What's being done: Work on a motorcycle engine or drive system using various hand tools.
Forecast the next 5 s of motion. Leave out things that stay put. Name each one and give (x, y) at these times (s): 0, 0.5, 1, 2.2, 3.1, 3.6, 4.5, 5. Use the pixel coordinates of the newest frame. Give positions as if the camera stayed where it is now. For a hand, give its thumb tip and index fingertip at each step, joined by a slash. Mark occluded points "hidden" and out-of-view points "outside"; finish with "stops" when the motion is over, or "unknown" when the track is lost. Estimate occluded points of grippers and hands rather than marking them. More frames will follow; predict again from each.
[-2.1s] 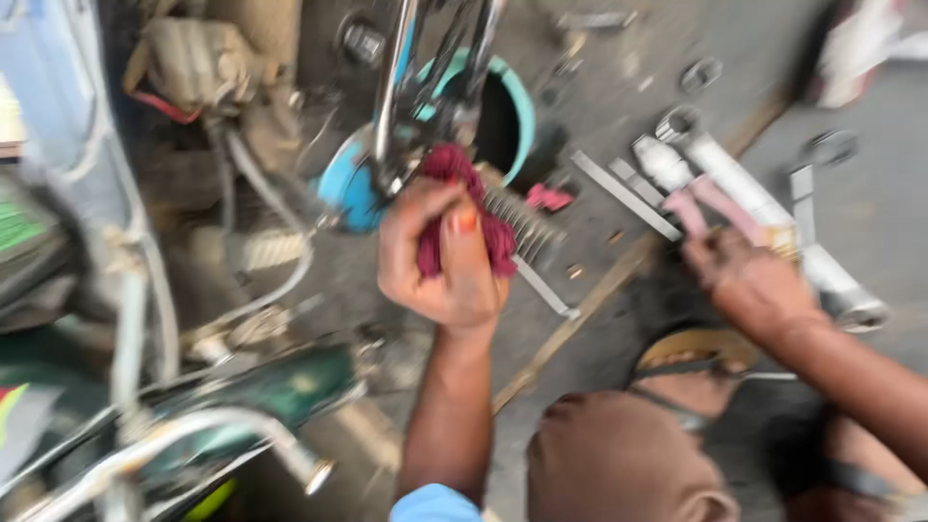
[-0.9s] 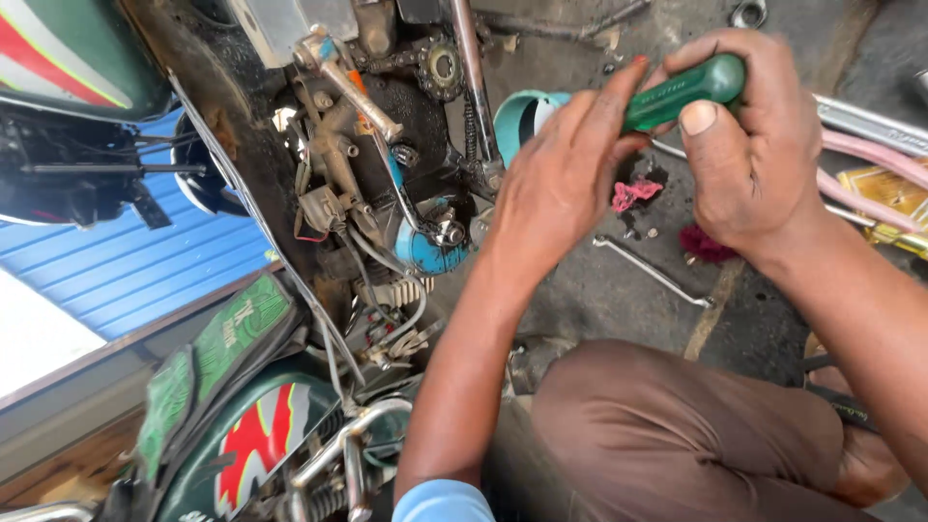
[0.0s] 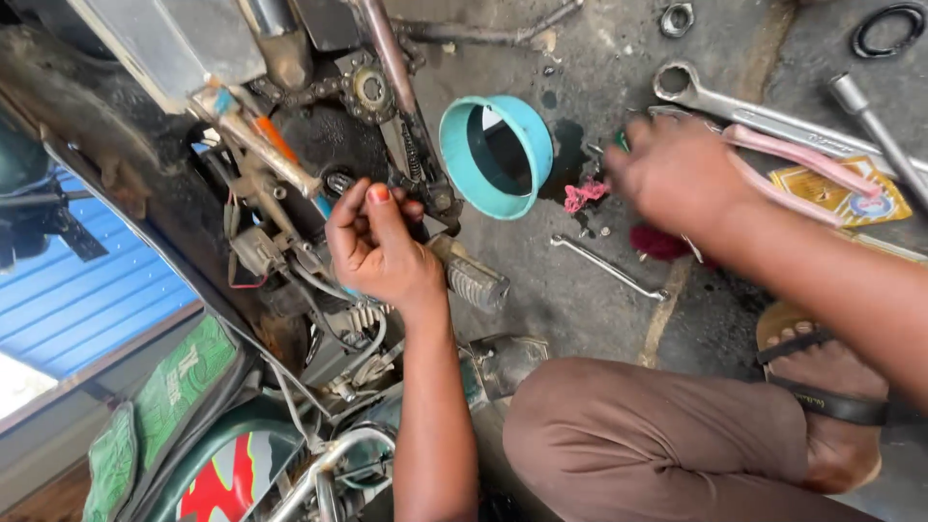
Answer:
green-handled screwdriver: (621, 141) (555, 186) (467, 274) (468, 273) (467, 255) (461, 252) stops
pink-handled pliers: (754, 157) (754, 157) (744, 160) (679, 137) (605, 295) (591, 289) (582, 272) (577, 303)
left hand: (374, 194)/(364, 186) (495, 210)/(457, 176) (442, 264)/(462, 233) (452, 267)/(467, 245) (471, 260)/(480, 232) stops
right hand: (629, 182)/(635, 169) (579, 212)/(589, 177) (668, 193)/(672, 149) (657, 228)/(673, 218) (598, 328)/(593, 263) (585, 318)/(598, 234) (581, 318)/(586, 227) (574, 338)/(583, 252)

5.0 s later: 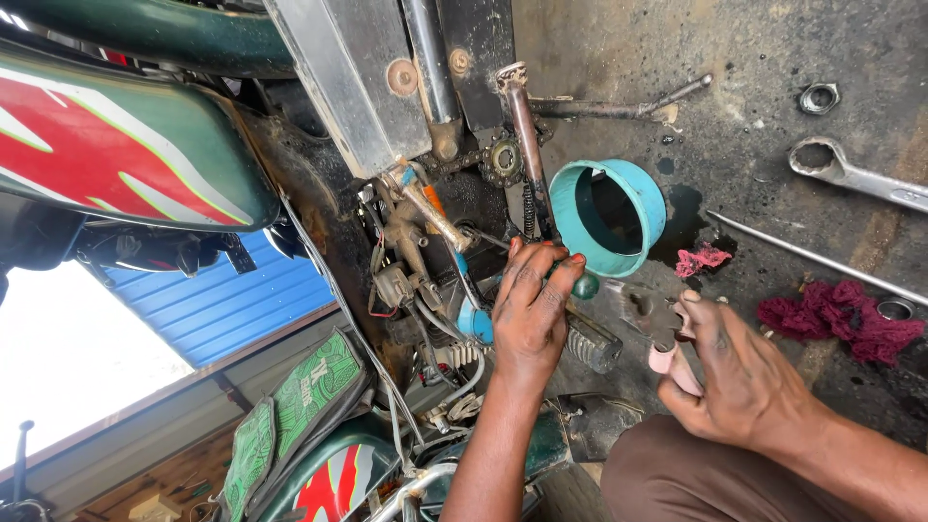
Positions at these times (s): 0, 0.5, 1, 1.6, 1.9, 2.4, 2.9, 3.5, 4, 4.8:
green-handled screwdriver: (566, 277) (563, 272) (558, 275) (559, 280) (551, 274) (549, 262) (514, 288) (494, 281) (463, 272) (472, 245)
pink-handled pliers: (667, 341) (643, 321) (645, 326) (676, 250) (667, 250) (661, 263) (741, 279) (804, 178) stops
left hand: (564, 283)/(579, 258) (558, 281)/(575, 257) (556, 279)/(567, 258) (551, 283)/(570, 263) (541, 281)/(557, 257) (558, 275)/(561, 248) (525, 299)/(514, 275) (485, 286)/(488, 264) (465, 263)/(436, 262) (475, 287)/(467, 285)
right hand: (665, 376)/(687, 290) (655, 375)/(667, 276) (655, 378)/(666, 278) (674, 329)/(704, 223) (670, 339)/(698, 227) (681, 342)/(699, 241) (754, 346)/(754, 261) (699, 280)/(692, 220) (468, 300)/(466, 255) (481, 259)/(493, 248)

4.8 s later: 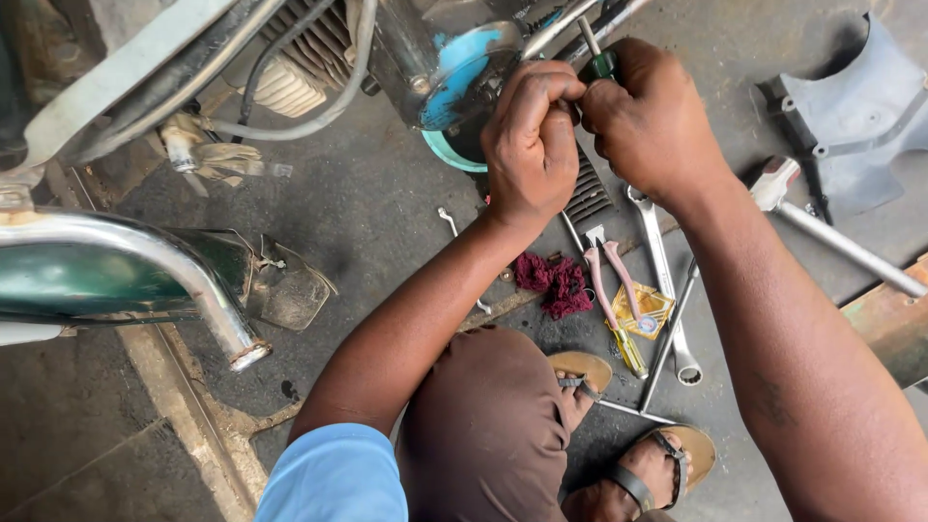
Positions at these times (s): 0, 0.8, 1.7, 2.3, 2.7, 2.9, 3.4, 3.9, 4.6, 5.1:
green-handled screwdriver: (603, 67) (597, 74) (592, 80) (597, 86) (625, 83) (610, 75) (633, 36) (620, 54) (609, 65) (600, 68)
left hand: (549, 99)/(574, 90) (552, 101)/(571, 101) (553, 84)/(570, 84) (560, 83)/(577, 84) (556, 81)/(573, 83) (558, 87)/(575, 88) (550, 100)/(570, 104) stops
right hand: (595, 91)/(599, 97) (592, 97)/(616, 94) (597, 73)/(575, 62) (603, 75)/(579, 66) (631, 86)/(617, 67) (610, 80)/(602, 57) (624, 46)/(620, 17) (605, 57)/(603, 18) (604, 68)/(600, 72) (598, 72)/(595, 89)

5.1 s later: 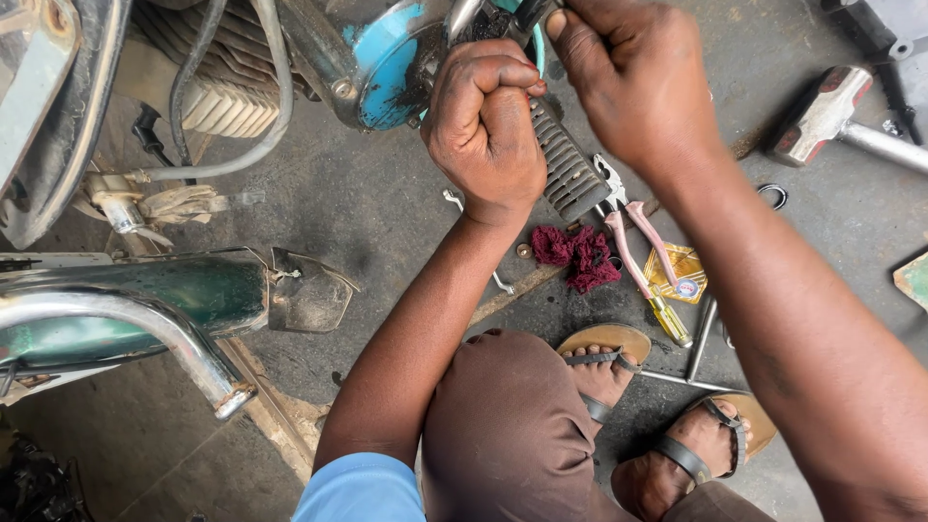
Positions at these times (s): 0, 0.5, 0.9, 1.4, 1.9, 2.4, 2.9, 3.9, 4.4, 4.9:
green-handled screwdriver: (570, 15) (588, 49) (554, 30) (545, 40) (528, 13) outside outside (715, 109) outside (564, 23)
left hand: (502, 70)/(529, 78) (502, 69)/(526, 72) (509, 71)/(533, 73) (507, 72)/(530, 74) (504, 71)/(524, 70) (502, 63)/(522, 61) (501, 61)/(518, 58) (517, 54)/(540, 54) (512, 46)/(542, 56) (497, 64)/(521, 68)
right hand: (566, 22)/(569, 41) (588, 67)/(581, 22) (562, 59)/outside (569, 75)/(538, 11) (560, 72)/(528, 5) (546, 55)/outside (540, 45)/outside (720, 128)/(714, 94) outside outside

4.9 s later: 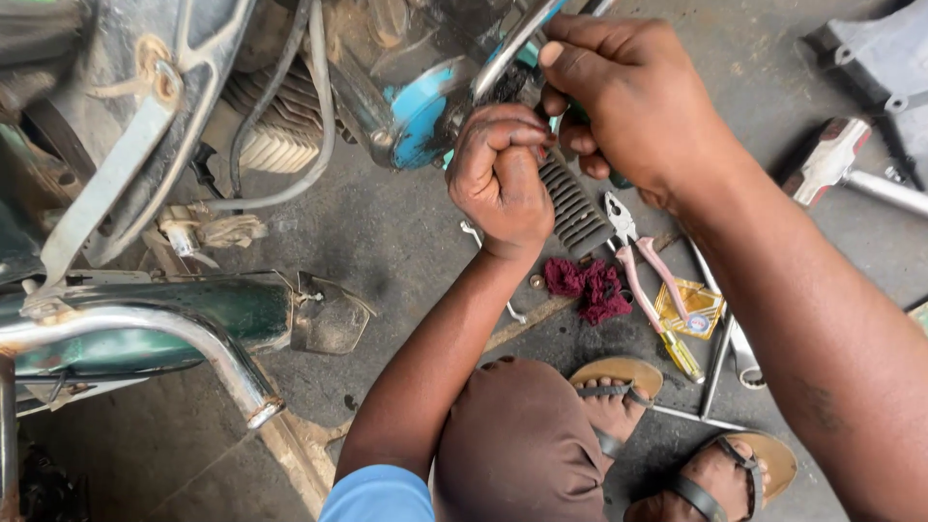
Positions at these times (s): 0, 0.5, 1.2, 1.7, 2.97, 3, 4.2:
green-handled screwdriver: (571, 104) (542, 86) (538, 89) (579, 30) outside outside outside
left hand: (513, 136)/(534, 140) (509, 135)/(531, 136) (509, 142)/(530, 145) (541, 131)/(565, 128) (731, 129)/(788, 60) (731, 131)/(784, 56) (681, 55)/outside
right hand: (543, 57)/(522, 58) (539, 85)/(529, 55) (532, 93)/(530, 37) (539, 69)/(555, 26) (524, 49)/outside (526, 57)/(530, 3) (575, 51)/(574, 50)

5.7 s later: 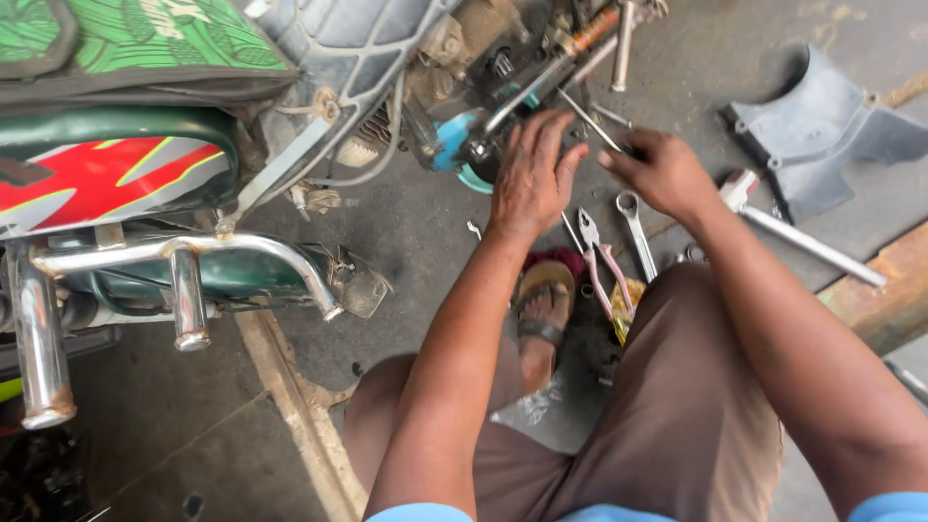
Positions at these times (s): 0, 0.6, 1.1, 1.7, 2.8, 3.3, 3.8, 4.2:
green-handled screwdriver: (624, 151) (645, 183) (661, 206) stops
left hand: (582, 147)/(568, 111) (491, 58)/(530, 19) (508, 64)/outside (482, 34)/(489, 1) (494, 36)/(486, 34) (496, 40)/(498, 18) unknown
right hand: (604, 159)/(620, 153) (558, 99)/(558, 103) (520, 69)/(517, 70) (520, 59)/(519, 70) (510, 67)/(511, 73) (506, 71)/(507, 78) stops

